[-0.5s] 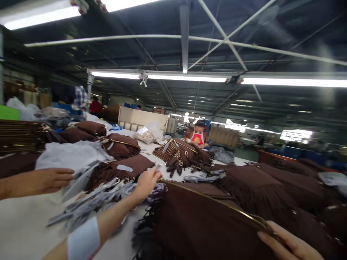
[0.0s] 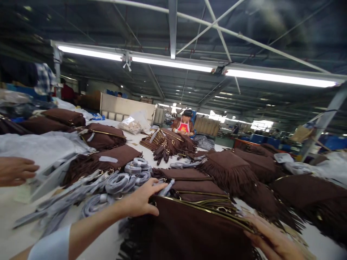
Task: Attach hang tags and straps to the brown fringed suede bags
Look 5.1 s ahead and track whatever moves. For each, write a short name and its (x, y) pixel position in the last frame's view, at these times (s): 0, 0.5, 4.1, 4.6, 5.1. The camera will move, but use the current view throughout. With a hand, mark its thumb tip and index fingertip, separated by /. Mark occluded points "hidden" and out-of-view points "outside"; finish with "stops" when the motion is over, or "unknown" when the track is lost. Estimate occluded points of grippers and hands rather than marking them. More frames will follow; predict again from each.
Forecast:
brown fringed suede bag: (196, 231) (198, 239) (149, 231) stops
coiled strap in grey wrapping: (97, 206) (97, 206) (97, 206) (100, 213) (136, 197)
crumpled clear plastic bag: hidden hidden (88, 244) (85, 252) (85, 252)
left hand: (157, 212)/(166, 185) (174, 199)/(178, 205) (83, 251)/(94, 247) (104, 202)/(107, 199) (129, 196)/(139, 186)
right hand: (247, 233)/(240, 220) (255, 249)/(240, 221) unknown

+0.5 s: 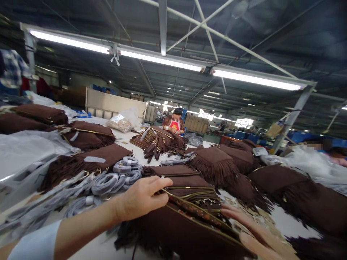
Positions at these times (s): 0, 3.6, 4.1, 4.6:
brown fringed suede bag: (185, 231) (139, 229) stops
coiled strap in grey wrapping: (81, 207) (81, 207) (86, 217) (124, 196)
crumpled clear plastic bag: hidden (70, 251) (65, 259) (65, 259)
left hand: (163, 196)/(166, 200) (67, 258)/(80, 252) (91, 205)/(94, 202) (117, 196)/(127, 186)

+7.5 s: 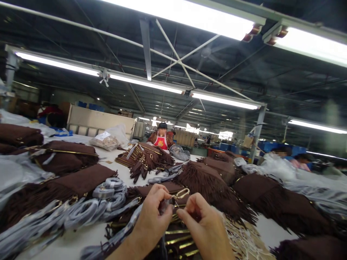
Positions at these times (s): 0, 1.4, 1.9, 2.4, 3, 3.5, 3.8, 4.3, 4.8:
brown fringed suede bag: outside outside outside (178, 181) (161, 202) (167, 200) (160, 198) stops
coiled strap in grey wrapping: (165, 209) outside hidden hidden (193, 258) stops
left hand: (168, 206)/(172, 206) (203, 213)/(211, 207) outside (180, 144)/(178, 149) (153, 188)/(154, 192) (163, 201)/(170, 202) (171, 208)/(180, 211) (172, 210)/(183, 211) (173, 211)/(181, 213)
right hand: (181, 210)/(189, 217) (202, 236)/(195, 230) unknown

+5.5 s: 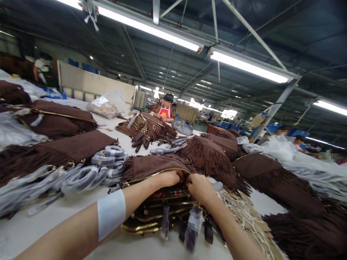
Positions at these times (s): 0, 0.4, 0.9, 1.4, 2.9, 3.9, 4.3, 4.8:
brown fringed suede bag: (157, 172) (158, 174) (158, 177) (159, 177) (158, 179) (157, 179) (160, 180) (171, 183)
coiled strap in grey wrapping: (193, 227) (193, 227) (184, 227) (188, 225) (185, 227) (185, 229) (178, 228) (180, 226)
left hand: (179, 182)/(184, 185) (182, 174)/(188, 174) (204, 193)/(198, 193) (203, 192)/(195, 196) (196, 197)/(198, 197) (189, 193)/(192, 201) (184, 199)/(195, 195) (163, 164)/(162, 168)
right hand: (192, 185)/(187, 186) (194, 182)/(189, 182) (205, 168)/(200, 165) (214, 183)/(210, 179) (203, 195)/(196, 198) (196, 195)/(189, 196) (194, 220)/(196, 214) (184, 225)/(178, 223)

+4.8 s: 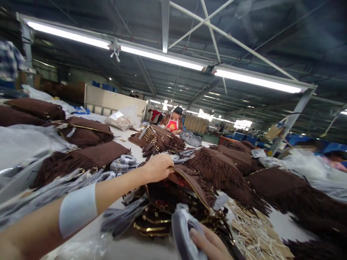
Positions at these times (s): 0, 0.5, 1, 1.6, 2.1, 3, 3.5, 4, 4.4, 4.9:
brown fringed suede bag: (179, 188) (178, 186) (176, 184) (172, 182) (169, 184) (166, 177) stops
brown paper hang tag with string: hidden hidden hidden hidden hidden hidden hidden (305, 248) (291, 231) outside
left hand: (172, 171)/(171, 174) (170, 179)/(166, 184) (164, 172)/(167, 175) (136, 194)/(141, 187) (137, 196)/(137, 191) (129, 178)/(120, 184) (148, 179)/(154, 172) (221, 210)/(228, 213) outside/(292, 241) (261, 234)/(256, 235)
right hand: (190, 227)/(185, 227) (176, 187)/(177, 177) (176, 188)/(173, 183) (164, 203)/(156, 199) (139, 201)/(142, 195) (215, 190)/(213, 191) outside (310, 244)/(289, 224) (294, 227)/(279, 213) outside/(286, 259)

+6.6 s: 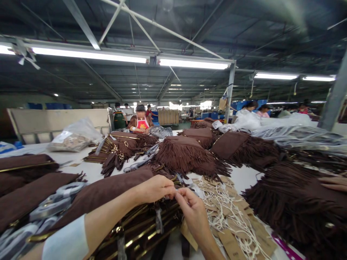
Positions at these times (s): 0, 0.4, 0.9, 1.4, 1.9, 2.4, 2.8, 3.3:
left hand: (174, 192)/(170, 200) (172, 193)/(169, 195) (159, 202)/(161, 195) (160, 199)/(162, 198) (161, 191)/(163, 196) (159, 190)/(162, 193) stops
right hand: (175, 192)/(174, 201) (174, 193)/(171, 198) (164, 194)/(157, 196) (172, 193)/(172, 199) (174, 190)/(171, 198) (170, 191)/(167, 195) (170, 190)/(166, 190) (168, 191)/(162, 193)

